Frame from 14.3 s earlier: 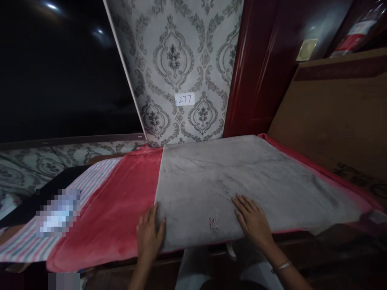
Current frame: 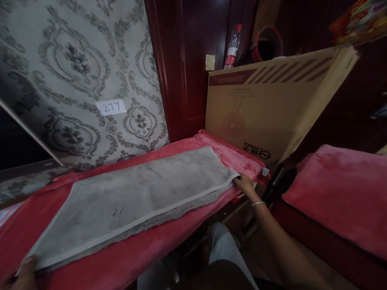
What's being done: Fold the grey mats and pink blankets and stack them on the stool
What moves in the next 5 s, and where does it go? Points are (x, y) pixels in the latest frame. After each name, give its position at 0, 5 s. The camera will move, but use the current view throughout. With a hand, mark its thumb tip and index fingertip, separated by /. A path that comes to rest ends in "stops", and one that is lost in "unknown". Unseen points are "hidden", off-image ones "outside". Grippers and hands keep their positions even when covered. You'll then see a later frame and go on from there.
grey plush mat: (151, 196) (172, 192)

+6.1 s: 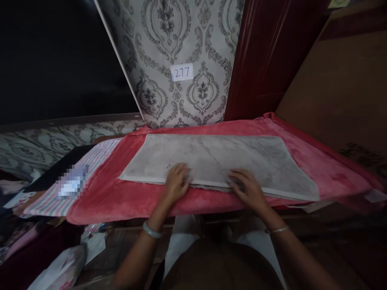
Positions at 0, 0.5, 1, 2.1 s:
left hand: (186, 178)/(185, 169) (199, 182)/(204, 178) (198, 184)/(202, 186) (154, 166)/(149, 159)
right hand: (232, 183)/(229, 177) (219, 182)/(213, 180) (220, 189)/(214, 186) (204, 186)/(200, 174)

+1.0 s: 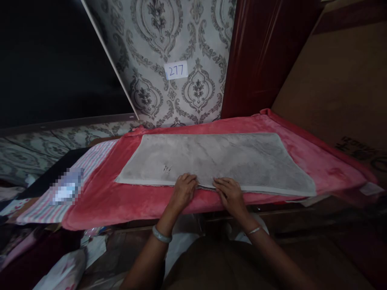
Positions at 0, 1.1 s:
left hand: (195, 185)/(199, 186) (150, 167)/(146, 161)
right hand: (217, 189)/(211, 186) (202, 186)/(197, 174)

